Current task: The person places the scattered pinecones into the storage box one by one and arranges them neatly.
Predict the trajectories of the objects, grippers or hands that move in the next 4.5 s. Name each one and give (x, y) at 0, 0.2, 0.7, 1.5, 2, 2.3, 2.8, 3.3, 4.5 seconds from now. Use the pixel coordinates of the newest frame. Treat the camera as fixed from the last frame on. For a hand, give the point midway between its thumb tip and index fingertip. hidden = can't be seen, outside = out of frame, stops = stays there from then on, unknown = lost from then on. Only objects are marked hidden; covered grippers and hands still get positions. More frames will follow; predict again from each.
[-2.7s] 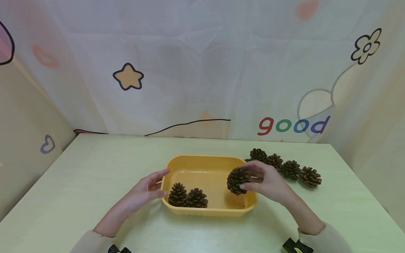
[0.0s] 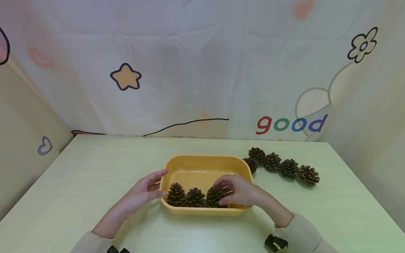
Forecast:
right hand: (218, 190) (217, 190) (217, 187) (221, 182) (238, 171) (245, 168) (254, 163) (255, 161) (250, 160)

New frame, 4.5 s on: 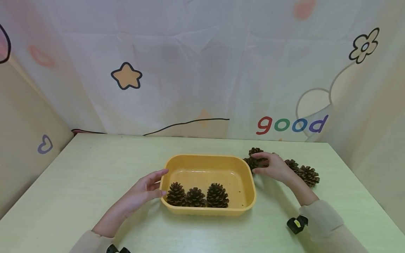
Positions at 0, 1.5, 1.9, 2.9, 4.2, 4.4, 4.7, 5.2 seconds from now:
brown pinecone: (252, 164) (255, 167) (258, 169) (263, 171) (243, 180) (241, 182) (240, 187) (240, 191)
right hand: (251, 161) (253, 164) (258, 164) (264, 165) (245, 173) (243, 175) (241, 179) (240, 183)

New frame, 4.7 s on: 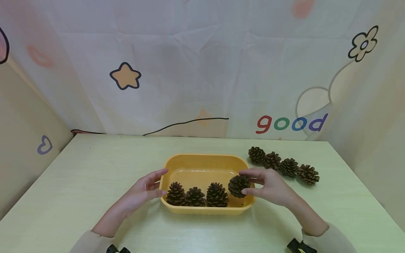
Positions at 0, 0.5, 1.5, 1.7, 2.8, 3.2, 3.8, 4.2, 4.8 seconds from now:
brown pinecone: (239, 186) (240, 190) (239, 193) (237, 196) stops
right hand: (241, 178) (240, 182) (237, 185) (235, 188) (235, 186) (237, 187) (243, 181) (259, 175) (290, 168)

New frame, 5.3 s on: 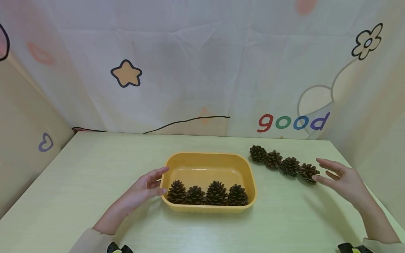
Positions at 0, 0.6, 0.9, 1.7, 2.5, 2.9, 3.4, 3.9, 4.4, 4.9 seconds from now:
brown pinecone: (309, 174) (309, 174) (309, 174) (309, 173) (316, 174) (308, 171) (285, 169) (261, 167) (237, 165) (213, 166)
right hand: (308, 164) (307, 164) (304, 165) (303, 167) (310, 168) (303, 166) (281, 164) (259, 163) (237, 160) (214, 162)

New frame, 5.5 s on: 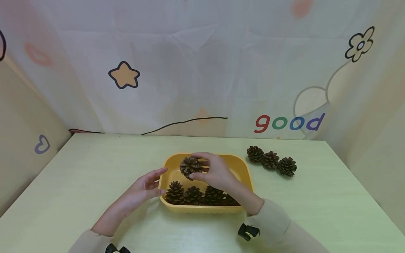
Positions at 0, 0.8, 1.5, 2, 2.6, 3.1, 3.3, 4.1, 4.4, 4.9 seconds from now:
brown pinecone: (191, 168) (185, 169) (181, 176) (180, 177) (177, 179) stops
right hand: (194, 163) (187, 164) (184, 172) (183, 172) (187, 168) (209, 168) (222, 166) (255, 160) (269, 155) (288, 156)

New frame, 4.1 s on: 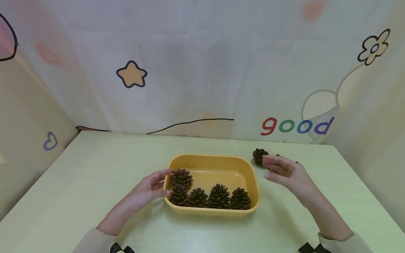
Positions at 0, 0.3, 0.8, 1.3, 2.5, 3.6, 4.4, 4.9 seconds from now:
brown pinecone: (294, 171) (294, 171) (294, 171) (294, 171) (293, 170) (297, 168) (270, 165) (248, 164)
right hand: (261, 163) (276, 159) (295, 160) (301, 157) (287, 165) (293, 162) (267, 161) (248, 160)

